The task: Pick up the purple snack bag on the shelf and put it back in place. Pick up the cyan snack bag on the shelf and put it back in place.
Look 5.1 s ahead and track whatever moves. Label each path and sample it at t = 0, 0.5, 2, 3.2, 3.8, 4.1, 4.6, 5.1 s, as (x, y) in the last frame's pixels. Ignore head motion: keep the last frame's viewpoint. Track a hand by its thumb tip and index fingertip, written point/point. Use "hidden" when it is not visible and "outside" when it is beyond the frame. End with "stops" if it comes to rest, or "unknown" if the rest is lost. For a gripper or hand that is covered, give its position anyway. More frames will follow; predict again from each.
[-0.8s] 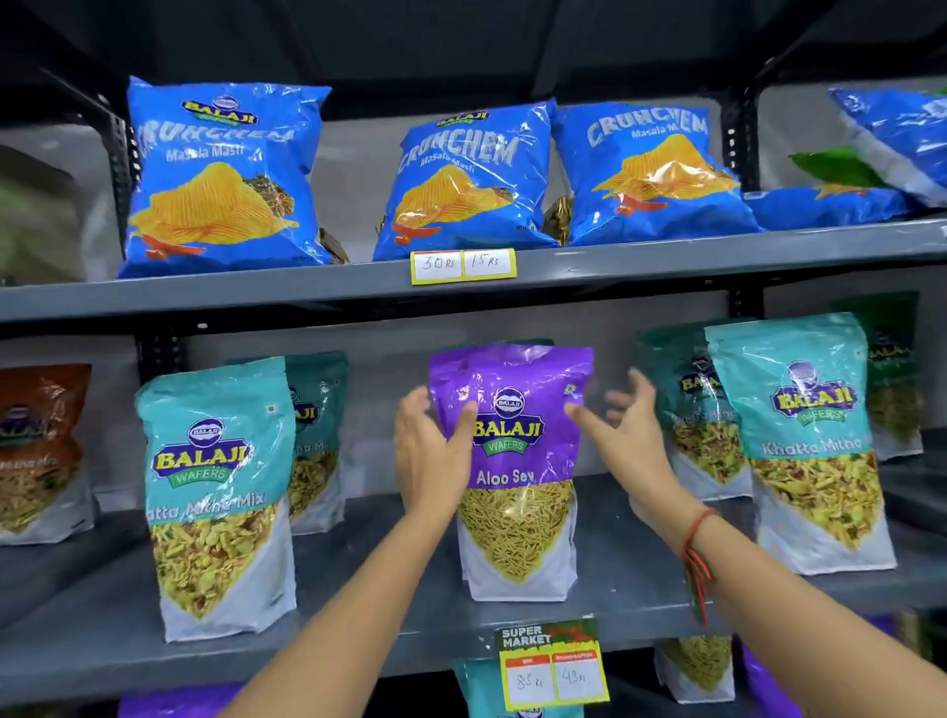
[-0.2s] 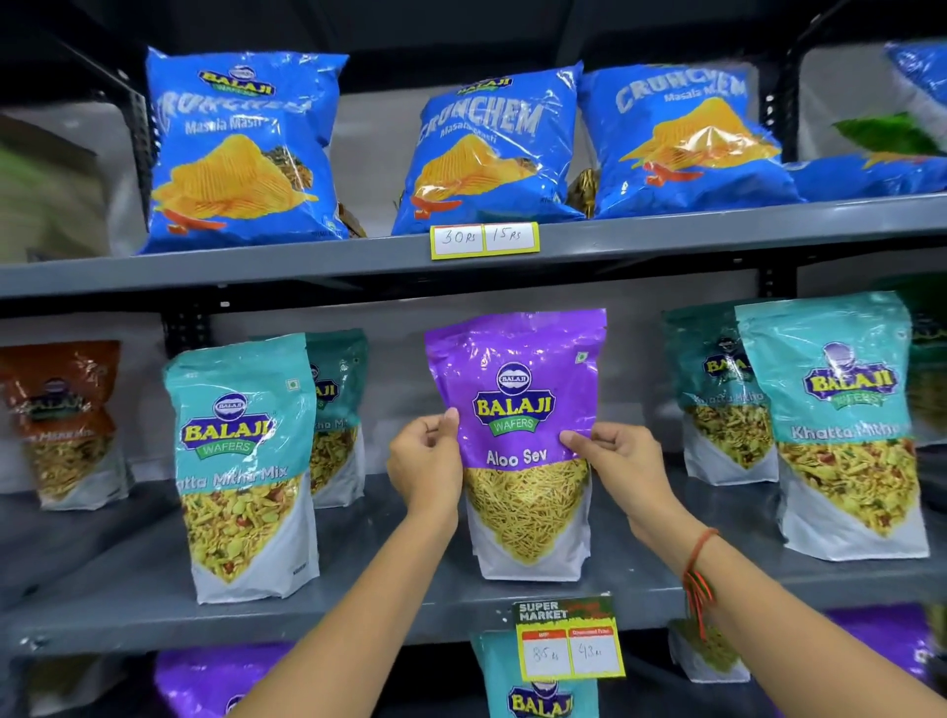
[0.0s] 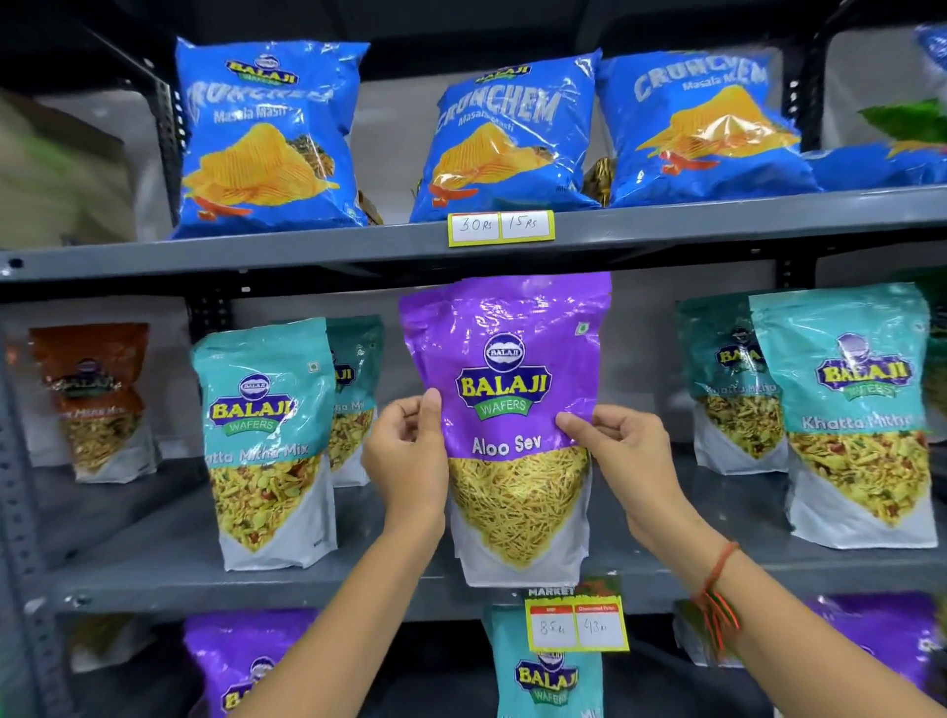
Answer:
purple Aloo Sev snack bag: (511, 428) outside (412, 702) stops
cyan Khatta Mitha Mix snack bag: (546, 685) (546, 685) (552, 696) (552, 491) (518, 439) (517, 439) (533, 432) (550, 425)
left hand: (430, 392)/(438, 407) (340, 683)/(353, 699) (520, 687)/(512, 704) (474, 456)/(469, 500) (463, 405)/(472, 421) (482, 480)/(456, 456) (517, 536)/(495, 508) (536, 531)/(507, 497)
right hand: (559, 419)/(553, 421) (483, 707)/(480, 716) (597, 685)/(597, 684) (615, 460)/(613, 474) (566, 420)/(562, 428) (562, 508)/(576, 453) (567, 545)/(566, 498) (583, 538)/(585, 493)

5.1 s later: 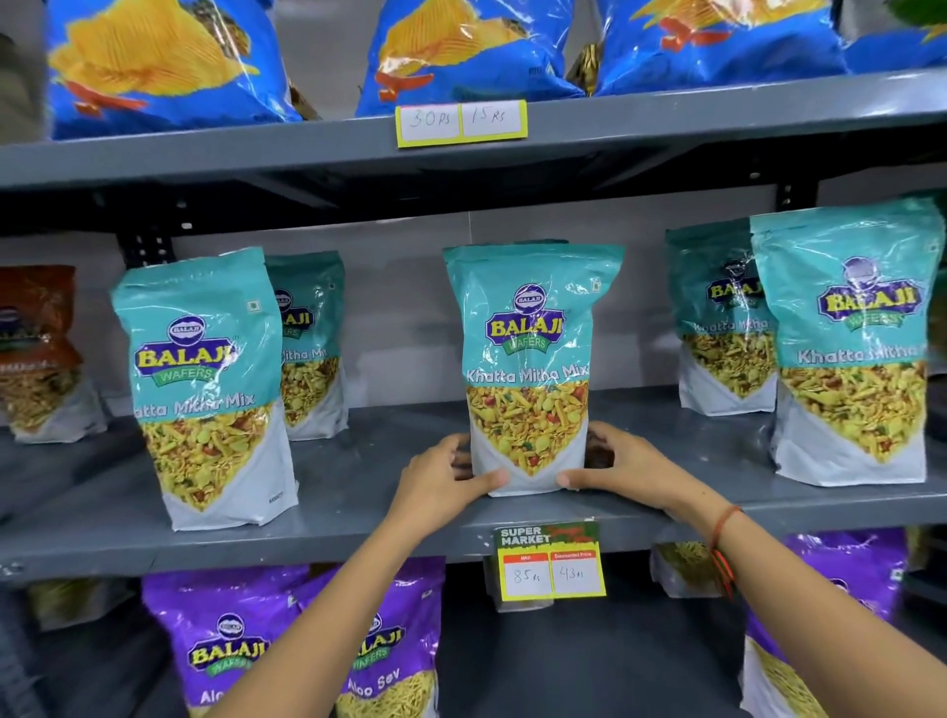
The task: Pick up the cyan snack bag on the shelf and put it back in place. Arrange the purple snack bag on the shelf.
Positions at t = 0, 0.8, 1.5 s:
purple Aloo Sev snack bag: (388, 659) (388, 659) (471, 641)
cyan Khatta Mitha Mix snack bag: (528, 369) (540, 351) (540, 351)
left hand: (510, 479)/(480, 444) outside outside/(443, 689)
right hand: (560, 485)/(563, 438) outside/(453, 669) outside/(511, 686)

